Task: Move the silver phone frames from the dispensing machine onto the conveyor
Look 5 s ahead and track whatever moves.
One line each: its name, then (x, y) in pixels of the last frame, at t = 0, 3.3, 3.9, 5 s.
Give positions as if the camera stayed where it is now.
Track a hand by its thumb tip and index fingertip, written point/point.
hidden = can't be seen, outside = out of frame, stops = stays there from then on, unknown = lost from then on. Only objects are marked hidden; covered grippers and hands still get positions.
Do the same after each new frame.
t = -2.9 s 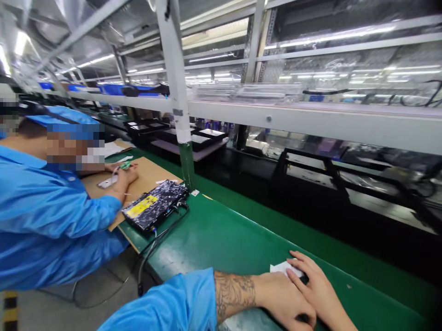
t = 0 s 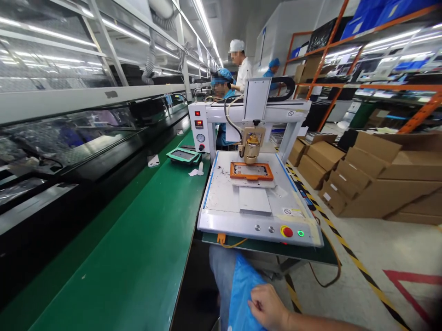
silver phone frame: (251, 171) (206, 232) (133, 297) (89, 235)
right hand: (251, 304)/(259, 311) (218, 233)/(215, 222) (163, 282)/(144, 257) (117, 242)/(115, 218)

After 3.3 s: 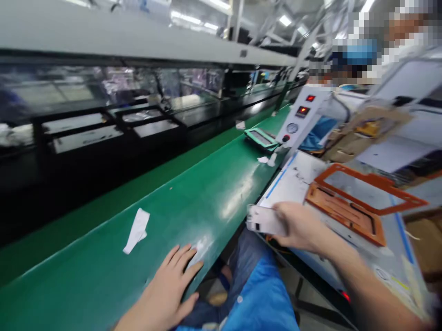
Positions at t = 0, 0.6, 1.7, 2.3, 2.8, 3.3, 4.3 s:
silver phone frame: (267, 221) (195, 224) (180, 165) (185, 151) (185, 151) (100, 233) (128, 192)
left hand: (192, 286)/(204, 262) (198, 325)/(206, 305) (200, 322)/(208, 303) unknown
right hand: (281, 231)/(285, 220) (216, 231)/(212, 204) (193, 181)/(198, 163) (199, 160)/(204, 144) (196, 156)/(196, 136) (143, 224)/(136, 192) (155, 189)/(160, 166)

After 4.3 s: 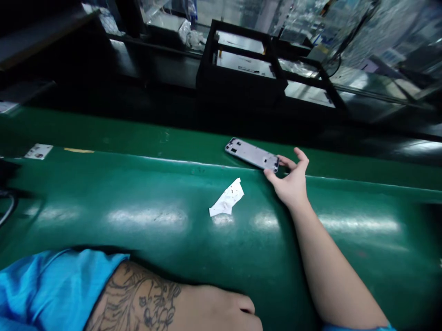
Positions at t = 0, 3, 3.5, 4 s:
silver phone frame: (252, 155) (333, 148) stops
right hand: (267, 169)/(295, 148) (246, 178)/(244, 181) (226, 265)/(223, 238) (297, 256)/(311, 237)

